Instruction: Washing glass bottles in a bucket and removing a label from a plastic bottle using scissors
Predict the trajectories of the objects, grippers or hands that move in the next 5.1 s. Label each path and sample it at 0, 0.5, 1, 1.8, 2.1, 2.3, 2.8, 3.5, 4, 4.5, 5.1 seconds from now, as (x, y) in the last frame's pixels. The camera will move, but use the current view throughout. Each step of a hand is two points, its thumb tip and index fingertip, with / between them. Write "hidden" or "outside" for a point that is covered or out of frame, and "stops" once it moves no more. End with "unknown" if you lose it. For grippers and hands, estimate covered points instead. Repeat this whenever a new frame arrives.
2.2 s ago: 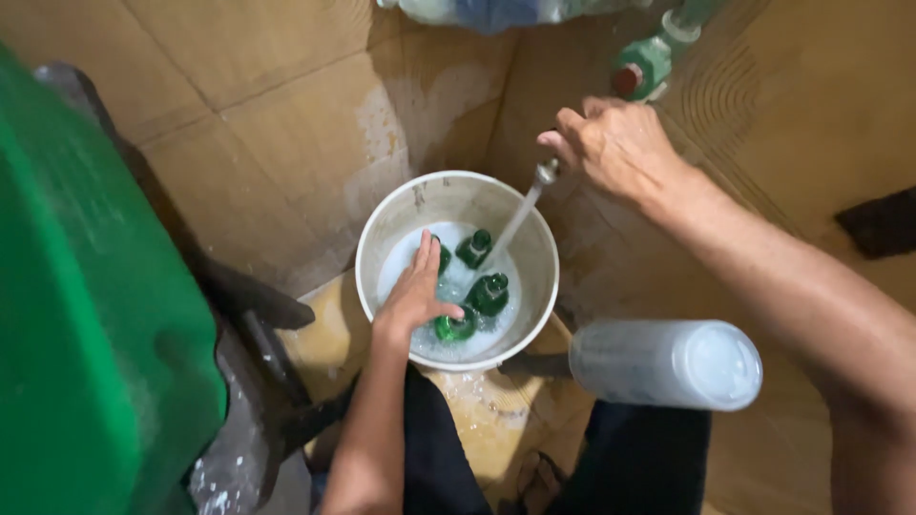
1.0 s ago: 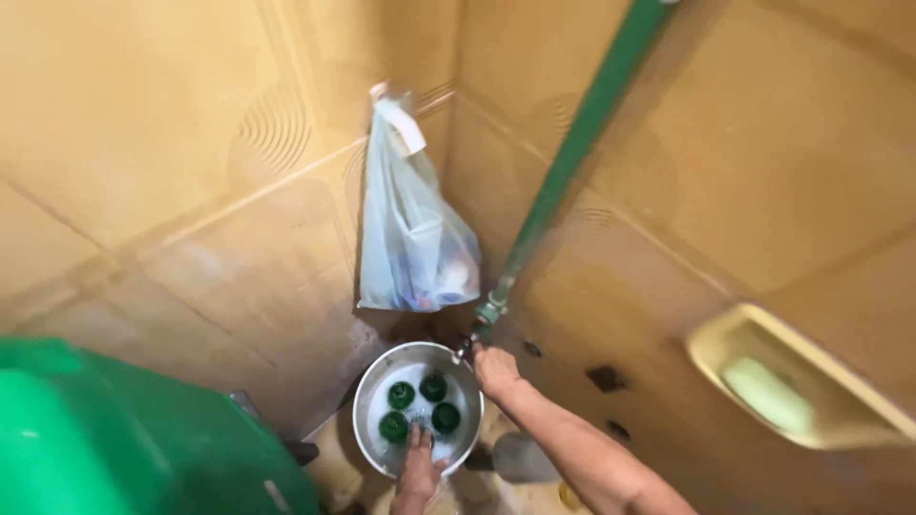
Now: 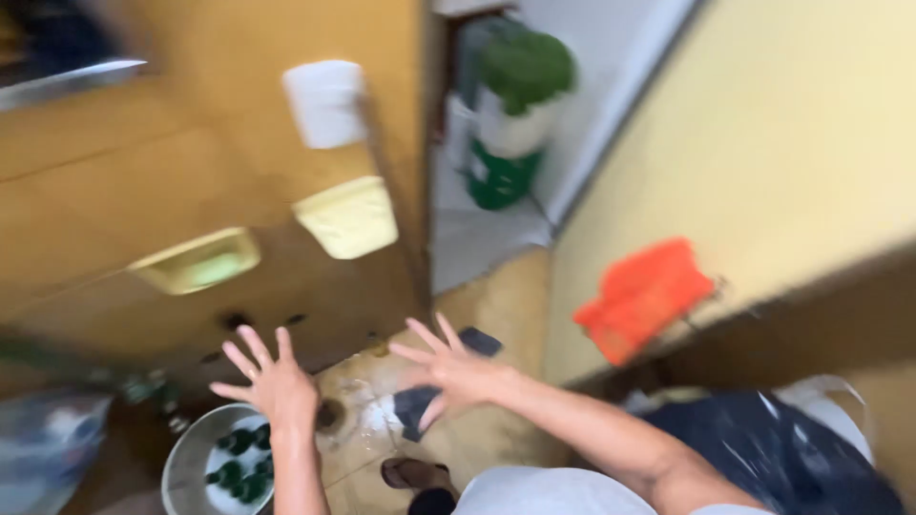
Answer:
orange towel: (644, 298) (646, 307) (649, 357) (643, 322) (634, 316) (630, 315) stops
black garbage bag: (759, 455) (759, 455) (759, 455) (759, 455) (759, 455) (759, 455) (759, 455) outside (765, 500) (750, 487) (739, 503)
left hand: (304, 378)/(281, 347) (620, 346)/(603, 318) (640, 416)/(643, 392) (620, 315)/(640, 313) (624, 325)/(625, 335) (638, 351)/(616, 339) (588, 398)/(592, 351) outside outside (656, 462)/(657, 458) (656, 488)/(646, 480)
right hand: (433, 408)/(408, 371) (596, 491)/(592, 471) (626, 377)/(617, 379) (594, 347)/(584, 340) (595, 339)/(584, 330) (611, 351)/(600, 340) outside outside outside/(684, 511) outside (683, 483)/(681, 487)

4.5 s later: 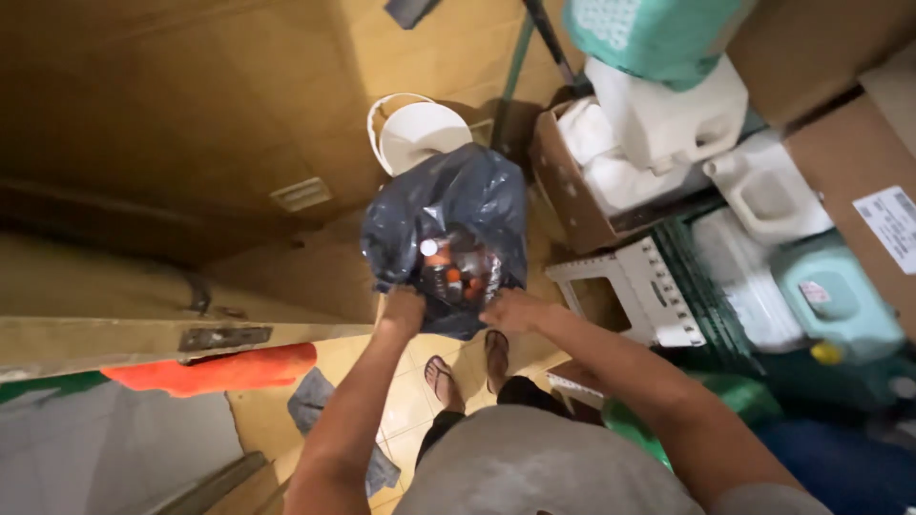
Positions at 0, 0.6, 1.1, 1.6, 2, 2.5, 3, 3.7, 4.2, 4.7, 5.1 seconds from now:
plastic Fanta bottle: hidden hidden (469, 255) (445, 287) (367, 386) outside outside outside outside (614, 497) outside
left hand: (419, 302)/(417, 295) (439, 311)/(433, 315) (474, 294)/(447, 243) (459, 319)/(427, 293) (406, 414)/(357, 404) outside outside outside outside outside/(611, 478) outside/(651, 514)
right hand: (473, 318)/(492, 322) (437, 288)/(442, 286) (491, 236)/(495, 206) (454, 244)/(457, 230) (355, 339)/(343, 324) (332, 492)/(328, 480) (303, 514)/(289, 512) outside outside outside (574, 513)/outside

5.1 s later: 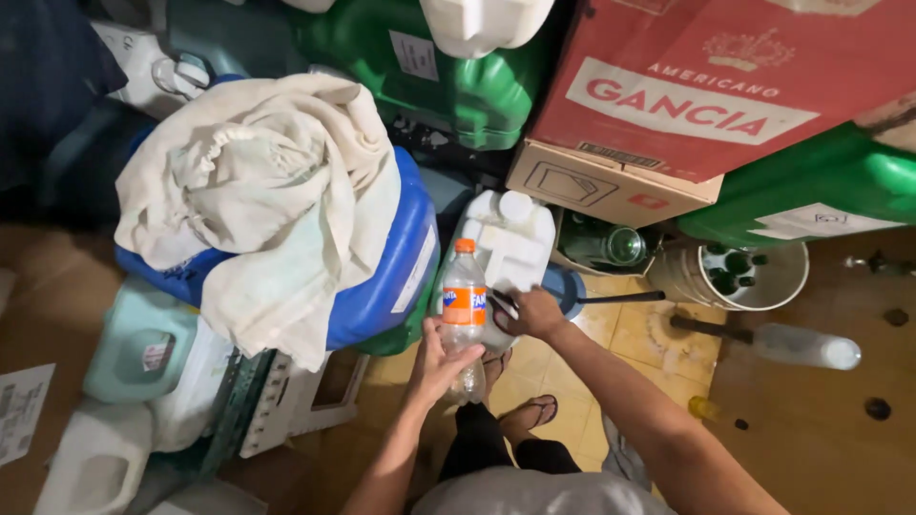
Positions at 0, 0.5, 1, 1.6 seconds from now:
plastic Fanta bottle: (462, 315) (520, 272) (537, 274) (546, 299)
scissors with red and black handles: (498, 299) (589, 376) (596, 384) (686, 388)
left hand: (481, 349)/(449, 322) (535, 316)/(491, 252) (553, 322)/(509, 255) (561, 355)/(523, 286)
right hand: (502, 321)/(508, 298) (643, 411)/(561, 412) (647, 420)/(558, 416) (697, 441)/(630, 390)

